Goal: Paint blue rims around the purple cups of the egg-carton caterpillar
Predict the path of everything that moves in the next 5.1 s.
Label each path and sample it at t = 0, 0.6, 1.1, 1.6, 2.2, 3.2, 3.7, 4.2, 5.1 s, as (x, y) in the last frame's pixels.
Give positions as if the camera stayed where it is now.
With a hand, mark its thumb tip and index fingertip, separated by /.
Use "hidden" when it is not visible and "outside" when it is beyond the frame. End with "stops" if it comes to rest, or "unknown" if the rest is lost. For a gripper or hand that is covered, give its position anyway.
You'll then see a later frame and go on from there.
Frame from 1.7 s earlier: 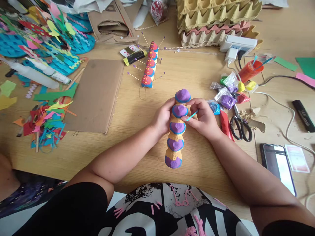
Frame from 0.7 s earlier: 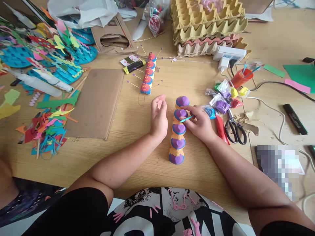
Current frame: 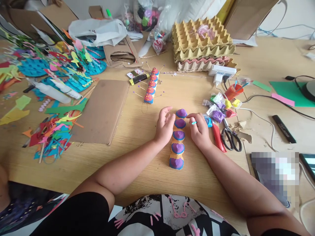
thin blue stick tool: (193, 123) (204, 116) (213, 120) (200, 127) (202, 131) (216, 125) (235, 121) (237, 112) (230, 102)
small bag of blue clay: (208, 121) (206, 119) (201, 122) (192, 129) (193, 128) (201, 124) (227, 120) (224, 123) (224, 123)
left hand: (175, 113)/(172, 109) (175, 115)/(173, 109) (178, 115)/(177, 110) (188, 123)/(187, 125) (188, 124)/(187, 125) (176, 113)/(176, 110) stops
right hand: (191, 118)/(186, 119) (201, 118)/(204, 116) (203, 116)/(200, 117) (194, 126)/(192, 125) (196, 124)/(193, 128) (207, 118)/(206, 122) (229, 116)/(229, 119) (230, 112)/(232, 112) (223, 105)/(233, 106)

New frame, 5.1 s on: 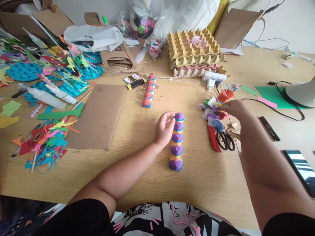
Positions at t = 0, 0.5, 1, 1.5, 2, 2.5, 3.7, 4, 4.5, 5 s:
purple egg-carton caterpillar: (177, 140) (177, 140) (177, 140) (177, 140) (177, 139) (178, 125) stops
thin blue stick tool: (222, 106) (221, 113) (228, 117) (252, 115) hidden hidden (191, 126) (191, 126) (191, 127) (188, 130)
small bag of red clay: (222, 115) (222, 115) (223, 116) (235, 113) (193, 116) (192, 105) (188, 119) (190, 122) (190, 120) (188, 122)
left hand: (174, 118)/(174, 115) (174, 118)/(174, 115) (174, 118)/(174, 115) (173, 118)/(174, 115) (175, 117)/(176, 115) (174, 117)/(176, 112) (180, 120)/(179, 122) (182, 121)/(181, 123) (184, 123)/(182, 126) (188, 126)/(184, 128)
right hand: (216, 108)/(225, 109) (219, 118)/(225, 119) (222, 118)/(230, 121) (234, 112)/(234, 114) (192, 117)/(194, 121) (191, 106)/(193, 108) (192, 124)/(189, 120) (191, 125)/(189, 123) (190, 128)/(190, 122) (184, 126)/(189, 132)

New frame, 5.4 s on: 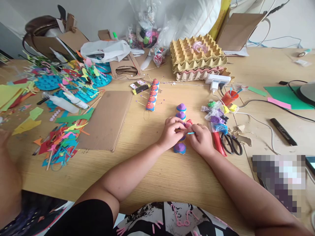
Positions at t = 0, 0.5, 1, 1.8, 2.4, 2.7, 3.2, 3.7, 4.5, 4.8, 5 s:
thin blue stick tool: (191, 133) (190, 135) (190, 134) (191, 131) (191, 134) (192, 135) (191, 140) (190, 129) (191, 135) (188, 135) (187, 134)
small bag of red clay: (188, 124) (188, 123) (188, 122) (189, 125) (188, 122) (190, 122) (190, 124) (188, 122) (188, 121) (187, 118) (187, 118)
left hand: (188, 130)/(186, 131) (186, 129)/(184, 130) (186, 127)/(185, 129) (186, 129)/(185, 130) (185, 125)/(184, 127) (187, 126)/(185, 127) (187, 127)/(185, 130) (180, 121)/(179, 123) (190, 128)/(188, 129) (186, 125)/(185, 126) (186, 126)/(185, 126)
right hand: (190, 130)/(192, 136) (192, 131)/(190, 136) (190, 130)/(190, 135) (188, 128)/(189, 133) (188, 128)/(190, 134) (189, 129)/(191, 135) (188, 130)/(192, 140) (185, 128)/(189, 116) (188, 128)/(193, 137) (187, 127)/(188, 132) (188, 127)/(187, 131)

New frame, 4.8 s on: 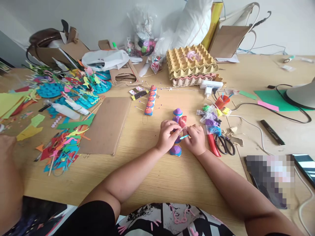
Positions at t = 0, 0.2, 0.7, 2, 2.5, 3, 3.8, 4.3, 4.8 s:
thin blue stick tool: (184, 137) (183, 136) (181, 133) (201, 127) (194, 127) (185, 135) (184, 135) (185, 137) hidden
small bag of red clay: (183, 122) (183, 121) (182, 120) (196, 119) (193, 118) (189, 121) (185, 120) (182, 120) (189, 122)
left hand: (181, 128)/(181, 129) (182, 129)/(181, 129) (181, 126)/(180, 127) (164, 118)/(169, 114) (181, 124)/(177, 115) (183, 127)/(184, 127) (182, 128)/(182, 131) (178, 126)/(178, 127) (179, 126)/(178, 128)
right hand: (183, 130)/(184, 135) (184, 130)/(184, 134) (182, 128)/(182, 132) (198, 123)/(193, 127) (191, 126)/(188, 127) (184, 130)/(183, 134) (183, 130)/(183, 135) (185, 130)/(184, 135) (195, 123)/(191, 119)

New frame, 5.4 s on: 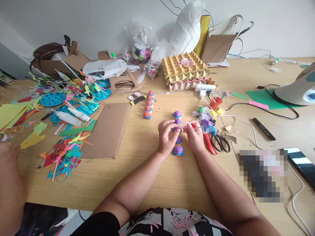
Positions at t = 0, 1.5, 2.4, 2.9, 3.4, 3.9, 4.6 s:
thin blue stick tool: hidden hidden (197, 132) (193, 136) (190, 137) (188, 136) (192, 133)
small bag of red clay: (190, 127) (182, 128) (184, 128) (186, 130) (185, 131) (183, 129) (183, 126)
right hand: (187, 123)/(188, 125) (182, 127)/(180, 129) (187, 125)/(182, 129) (183, 127)/(180, 127) (181, 128)/(180, 130) (179, 129)/(179, 126) (182, 128)/(184, 120)

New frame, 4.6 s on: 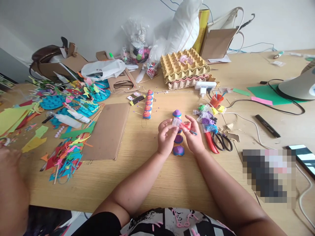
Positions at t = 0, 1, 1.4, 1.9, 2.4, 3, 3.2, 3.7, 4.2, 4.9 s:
thin blue stick tool: (193, 132) (192, 132) (196, 131) (196, 127) (197, 129) (198, 130) (198, 130) (199, 130) (199, 133) (198, 133)
small bag of red clay: (183, 125) (183, 126) (181, 126) (185, 126) (189, 125) (189, 126) (188, 125) (191, 126) (187, 127) (188, 127)
left hand: (177, 127)/(176, 128) (176, 126)/(175, 128) (173, 126)/(173, 127) (179, 129)/(178, 125) (181, 130)/(181, 125) (183, 131)/(182, 126) (181, 129)/(180, 128) (181, 129)/(179, 128) (174, 126)/(176, 128) (182, 129)/(181, 124)
right hand: (182, 127)/(184, 119) (182, 127)/(180, 124) (186, 125)/(182, 124) (189, 121)/(186, 129) (185, 127)/(184, 126) (186, 125)/(188, 127) (187, 124)/(188, 125) (185, 124)/(187, 127) (183, 126)/(185, 127) (182, 128)/(186, 128)

